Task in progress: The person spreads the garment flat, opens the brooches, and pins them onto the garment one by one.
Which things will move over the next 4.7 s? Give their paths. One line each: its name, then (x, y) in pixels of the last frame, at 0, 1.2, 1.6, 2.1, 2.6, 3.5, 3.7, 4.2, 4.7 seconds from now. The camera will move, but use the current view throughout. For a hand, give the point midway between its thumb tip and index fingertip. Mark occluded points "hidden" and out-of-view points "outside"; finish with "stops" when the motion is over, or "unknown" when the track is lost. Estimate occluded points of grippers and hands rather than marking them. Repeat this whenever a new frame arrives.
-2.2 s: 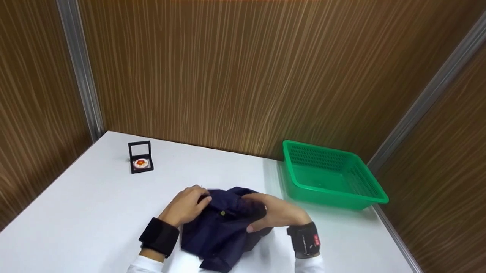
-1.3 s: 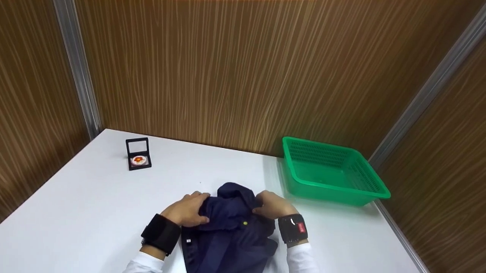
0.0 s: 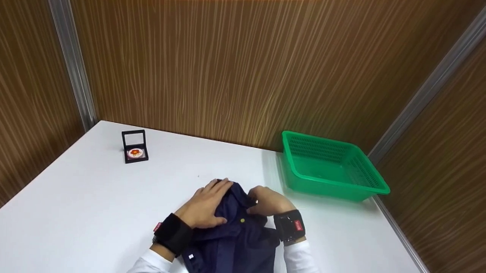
navy shirt with yellow buttons: (234, 234) (233, 230) (231, 226) (225, 225) (224, 225) (216, 221) (216, 220) (217, 222) (214, 227)
left hand: (233, 199) (214, 206) (210, 211) (202, 191) (193, 190) (176, 195) (178, 181) (190, 192) (190, 209)
right hand: (252, 206) (241, 185) (247, 183) (254, 190) (257, 194) (272, 178) (271, 180) (258, 198) (262, 189)

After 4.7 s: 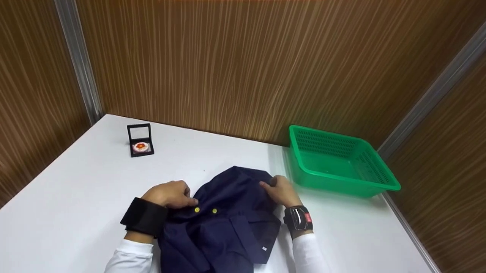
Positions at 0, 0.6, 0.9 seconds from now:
left hand: (195, 204) (211, 188) (219, 180)
right hand: (269, 184) (249, 189) (250, 180)

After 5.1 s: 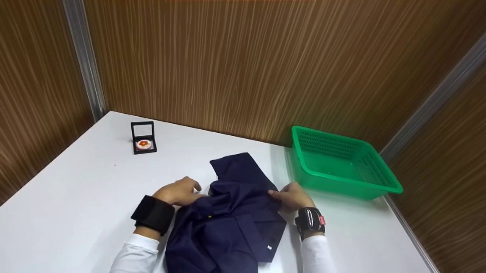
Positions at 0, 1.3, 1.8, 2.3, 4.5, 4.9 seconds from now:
navy shirt with yellow buttons: (229, 217) (232, 214) (232, 215) (231, 214) (234, 226) (236, 224)
left hand: (212, 196) (189, 196) (209, 182) (233, 269) unknown
right hand: (278, 196) (291, 178) (242, 245) (257, 224) (278, 214) (282, 212)

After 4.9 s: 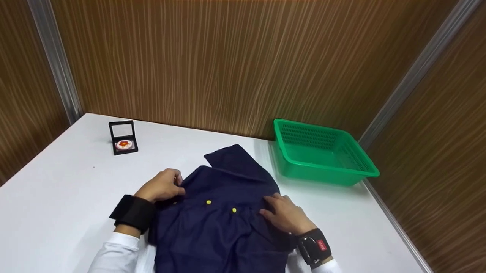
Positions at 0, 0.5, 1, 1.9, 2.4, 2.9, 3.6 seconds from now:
navy shirt with yellow buttons: (222, 216) (224, 220) (217, 214) (220, 209) (215, 209) (217, 210) (223, 211)
left hand: (186, 189) (193, 194) (199, 189) (195, 170) (175, 160) (173, 186) (194, 182)
right hand: (267, 201) (266, 194) (237, 171) unknown

